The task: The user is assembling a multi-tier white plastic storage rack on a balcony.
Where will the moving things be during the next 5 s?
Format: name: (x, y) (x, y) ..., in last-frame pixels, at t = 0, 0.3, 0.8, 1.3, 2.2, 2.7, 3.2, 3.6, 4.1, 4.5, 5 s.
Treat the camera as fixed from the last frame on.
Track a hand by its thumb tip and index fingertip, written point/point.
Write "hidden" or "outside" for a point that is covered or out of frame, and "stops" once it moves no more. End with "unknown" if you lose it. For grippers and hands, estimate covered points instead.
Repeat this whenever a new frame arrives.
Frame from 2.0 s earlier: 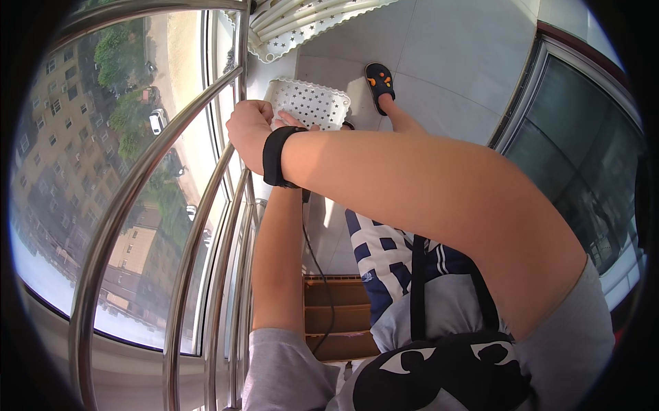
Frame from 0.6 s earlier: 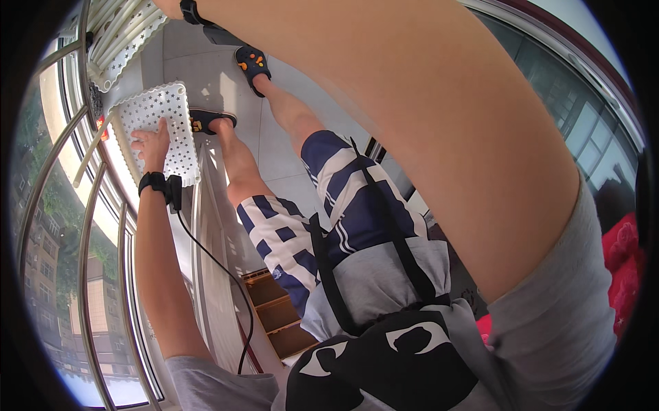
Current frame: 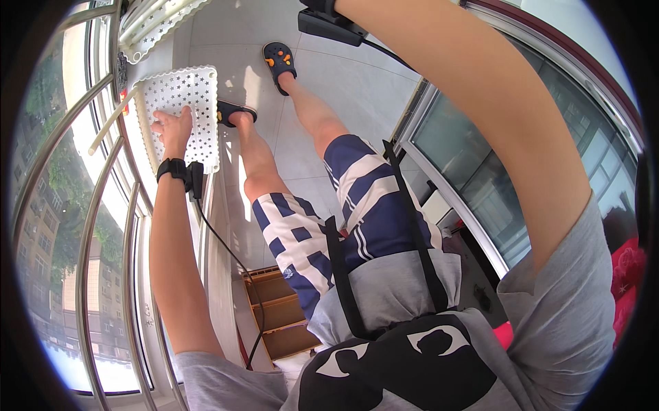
white star-perforated plastic tray: (177, 120) (172, 127) (217, 81) (248, 13) outside outside outside outside (340, 99) (532, 395) hidden
white plastic support rod: (111, 121) (107, 122) (195, 167) (235, 106) (418, 34) outside outside outside outside outside hidden
white plastic support rod: hidden (217, 72) (258, 52) hidden hidden outside outside outside outside hidden hidden
left hand: (184, 110)/(151, 117) (162, 129)/(155, 123) (186, 154)/(194, 155) (238, 110)/(235, 117) (395, 27)/(385, 22) outside outside outside (407, 83)/(397, 91) (555, 332)/(558, 342) unknown
right hand: outside (283, 98)/(278, 84) (254, 141)/(257, 140) (307, 66)/(304, 68) (402, 34)/(391, 15) outside outside outside (441, 4)/outside (498, 25)/outside unknown

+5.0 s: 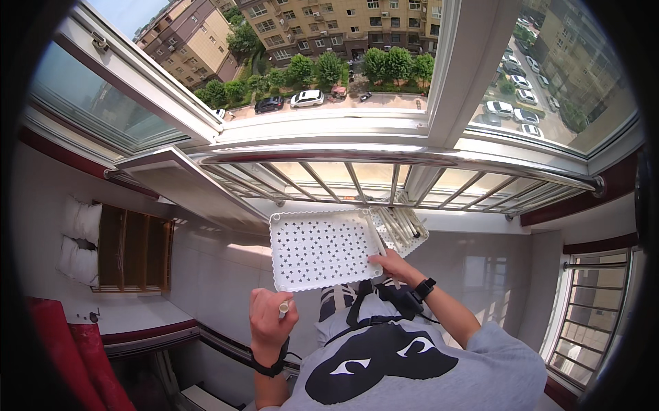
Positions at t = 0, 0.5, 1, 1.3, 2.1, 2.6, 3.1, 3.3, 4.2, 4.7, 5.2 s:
white star-perforated plastic tray: (325, 249) (294, 172) (281, 144) (276, 144) (288, 148) (290, 149) (291, 150) (292, 154) (283, 126) (265, 107) (269, 110)
white plastic support rod: (377, 238) (386, 178) (324, 161) (381, 95) (376, 80) (342, 65) (344, 66) (341, 70) (301, 40) (275, 30) (279, 34)
white plastic support rod: (284, 306) (178, 205) (181, 150) (181, 163) (188, 143) (190, 137) (191, 131) (194, 129) hidden hidden hidden
left hand: (281, 304)/(272, 297) (235, 206)/(231, 181) (229, 163)/(241, 156) (233, 169)/(237, 146) (230, 172)/(248, 159) (232, 171)/(250, 159) (231, 170)/(248, 160) (231, 171)/(247, 162) (214, 147)/(227, 135) (201, 139)/(211, 127) (207, 139)/(214, 127)
right hand: (373, 259)/(371, 261) (360, 197)/(360, 191) (321, 169)/(339, 180) (348, 90)/(354, 118) (346, 75)/(359, 99) (324, 79)/(338, 97) (327, 86)/(347, 97) (326, 90)/(344, 102) (395, 243)/(401, 244) (402, 238)/(404, 244) (402, 241)/(405, 245)

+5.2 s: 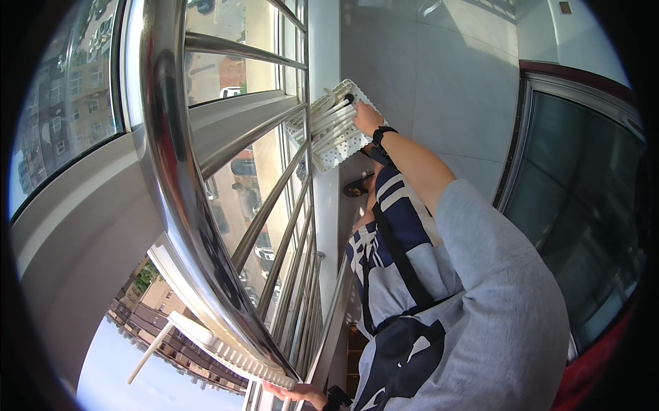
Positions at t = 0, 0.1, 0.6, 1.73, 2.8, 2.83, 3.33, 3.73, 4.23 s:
white star-perforated plastic tray: (231, 353) (231, 355) (239, 353) (246, 362) (251, 354) (250, 353) (243, 349) (237, 349) (233, 357)
white plastic support rod: (150, 351) (150, 354) (154, 367) (128, 375) (129, 364) (127, 363) (134, 350) (138, 355) (146, 362)
white plastic support rod: hidden hidden outside (303, 410) outside outside outside outside outside
white plastic support rod: (334, 120) (335, 124) (329, 137) outside outside outside (161, 333) (179, 373) (170, 381)
left hand: (281, 391)/(266, 381) (281, 392)/(267, 382) (293, 383)/(283, 374) (312, 374)/(309, 385) (309, 374)/(309, 384) (309, 374)/(308, 383) (304, 381)/(300, 385) (299, 391)/(281, 380) (291, 393)/(269, 384)
right hand: (356, 116)/(360, 110) (354, 118)/(360, 113) (360, 128)/(362, 123) unknown

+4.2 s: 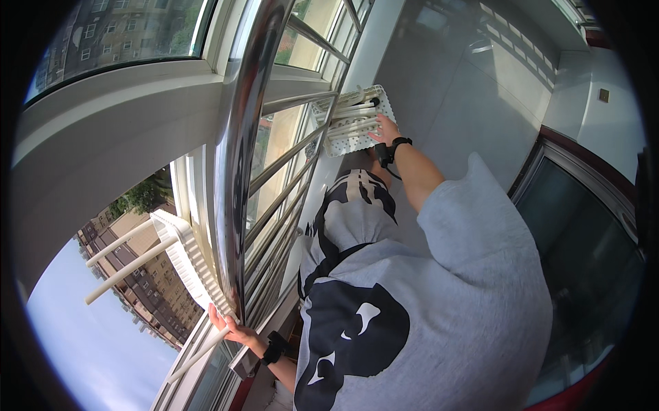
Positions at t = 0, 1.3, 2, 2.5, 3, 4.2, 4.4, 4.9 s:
white star-perforated plastic tray: (194, 267) (198, 256) (207, 274) (207, 282) (209, 279) (211, 289) (214, 287) (211, 247)
white plastic support rod: (120, 242) (102, 228) (92, 246) (94, 278) (108, 275) (98, 286) (113, 267) (109, 222)
white plastic support rod: (199, 356) (209, 339) (276, 309) (265, 307) (272, 311) (210, 292) (214, 290) (190, 329)
white plastic support rod: (131, 269) (142, 213) (184, 304) (174, 333) (177, 336) (130, 343) (144, 297) (130, 192)
white plastic support rod: (355, 127) (397, 111) (178, 383) (167, 346) (177, 351) (156, 293) (153, 289) (154, 295)
left hand: (226, 317)/(211, 304) (238, 301)/(231, 295) (266, 300)/(247, 299) (263, 303)/(247, 300) (270, 299)/(247, 301) (259, 311)/(250, 302) (258, 308)/(249, 301) (238, 295)/(236, 291)
right hand: (377, 116)/(377, 113) (409, 107)/(412, 105) (175, 395)/(172, 385) (160, 363)/(158, 342) (180, 373)/(173, 347) (135, 313)/(139, 297) (139, 308)/(141, 293) (395, 176)/(393, 164)

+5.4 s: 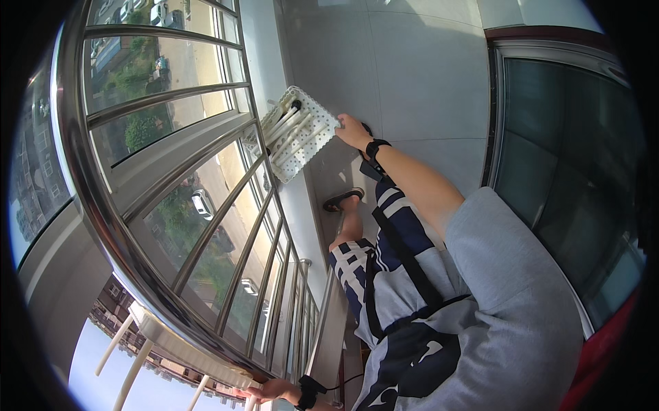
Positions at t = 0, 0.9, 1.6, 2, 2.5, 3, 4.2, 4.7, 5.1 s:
white star-perforated plastic tray: (191, 359) (202, 371) (203, 374) (180, 368) hidden hidden hidden hidden (184, 381)
white plastic support rod: (133, 374) (125, 365) (126, 362) (130, 357) hidden hidden hidden hidden (122, 367)
white tray of rods and casters: (295, 134) (326, 126) (338, 98) (324, 43) (291, 50) (291, 53) (283, 56) stops
curved white plastic handle: hidden (263, 97) (263, 97) (263, 97) (263, 97) (263, 97) (265, 84) (272, 51) (264, 64)
left hand: (248, 385)/(237, 376) (235, 370)/(235, 367) (234, 373)/(242, 372) (234, 377)/(234, 374) (231, 370)/(227, 368) (234, 386)/(226, 389) (233, 386)/(221, 381) (235, 389)/(221, 380) (230, 395)/(222, 381)
right hand: (340, 127)/(343, 117) (379, 113)/(370, 100) (399, 91)/(389, 79) (376, 47)/(368, 38) (330, 52)/(334, 45) (332, 67)/(336, 61) (306, 86)/(304, 81) (314, 63)/(317, 53) (331, 120)/(333, 112)

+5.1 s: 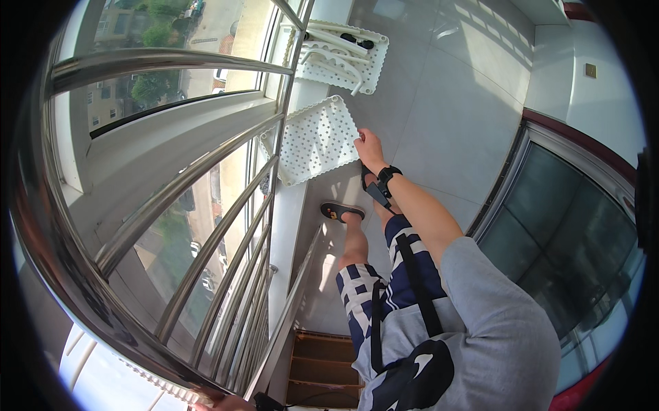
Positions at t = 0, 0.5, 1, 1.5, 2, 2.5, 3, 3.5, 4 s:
white star-perforated plastic tray: (149, 387) (174, 372) outside outside outside outside outside outside outside
white plastic support rod: (75, 343) (85, 372) hidden hidden hidden hidden hidden hidden hidden
white plastic support rod: (82, 365) (91, 372) outside hidden outside hidden hidden hidden hidden
white star-perforated plastic tray: (313, 140) (370, 245) hidden hidden hidden hidden hidden hidden hidden
left hand: (199, 405)/(192, 391) (229, 400)/(229, 393) outside outside outside outside outside outside unknown
right hand: (358, 138)/(362, 131) (415, 164)/(415, 152) unknown

